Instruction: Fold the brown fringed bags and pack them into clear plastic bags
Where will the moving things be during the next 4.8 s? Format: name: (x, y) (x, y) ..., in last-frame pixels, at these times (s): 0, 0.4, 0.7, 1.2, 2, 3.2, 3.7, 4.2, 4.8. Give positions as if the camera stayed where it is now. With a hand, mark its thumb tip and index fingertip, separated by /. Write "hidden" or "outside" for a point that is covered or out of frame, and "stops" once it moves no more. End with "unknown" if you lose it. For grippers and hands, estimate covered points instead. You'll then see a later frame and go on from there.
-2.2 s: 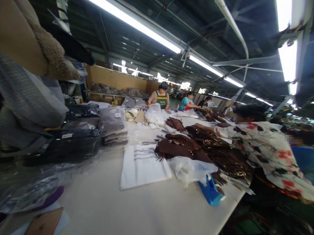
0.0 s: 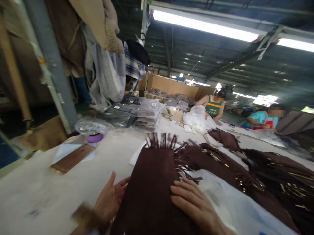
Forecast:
brown fringed bag: (150, 193) outside outside outside (157, 217) outside outside outside outside
left hand: (123, 178)/(134, 182) (111, 232)/(117, 226) (120, 230)/(122, 223) outside (107, 195)/(113, 196) outside outside outside outside
right hand: (181, 210)/(169, 201) outside outside (184, 234)/(165, 211) (202, 202)/(207, 205) outside outside/(180, 227) unknown

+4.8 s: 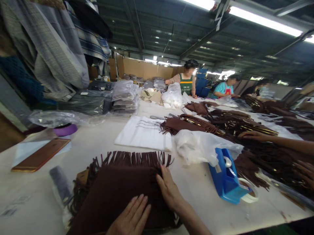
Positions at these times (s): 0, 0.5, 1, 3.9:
left hand: (137, 219)/(150, 207) (142, 217)/(145, 213) (55, 192)/(81, 181) (67, 225)/(53, 230)
right hand: (158, 177)/(161, 168) (150, 188)/(146, 180) (149, 189)/(147, 178) unknown

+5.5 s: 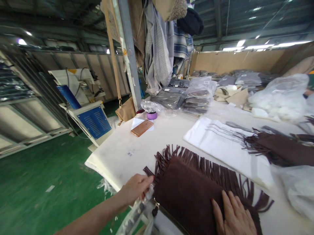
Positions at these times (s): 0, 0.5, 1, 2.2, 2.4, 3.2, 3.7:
brown fringed bag: (195, 196) (195, 193) (191, 194) (201, 200) (205, 191) (213, 192) (219, 193)
left hand: (156, 178)/(149, 195) (159, 185)/(164, 194) (165, 157)/(173, 161) (173, 156)/(169, 161) (183, 157)/(183, 165) unknown

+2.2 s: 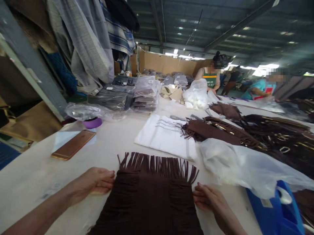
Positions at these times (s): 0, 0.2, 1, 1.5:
brown fringed bag: (150, 206) (153, 194) (156, 194) (159, 194)
left hand: (117, 171)/(116, 178) (128, 168)/(131, 176) unknown
right hand: (195, 183)/(196, 189) (188, 176)/(189, 188) unknown

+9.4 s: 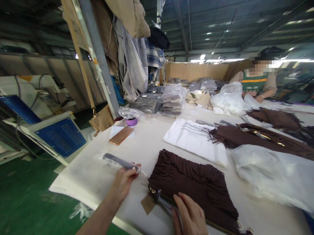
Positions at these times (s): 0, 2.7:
brown fringed bag: (191, 186) (200, 175)
right hand: (175, 209)/(173, 199) outside

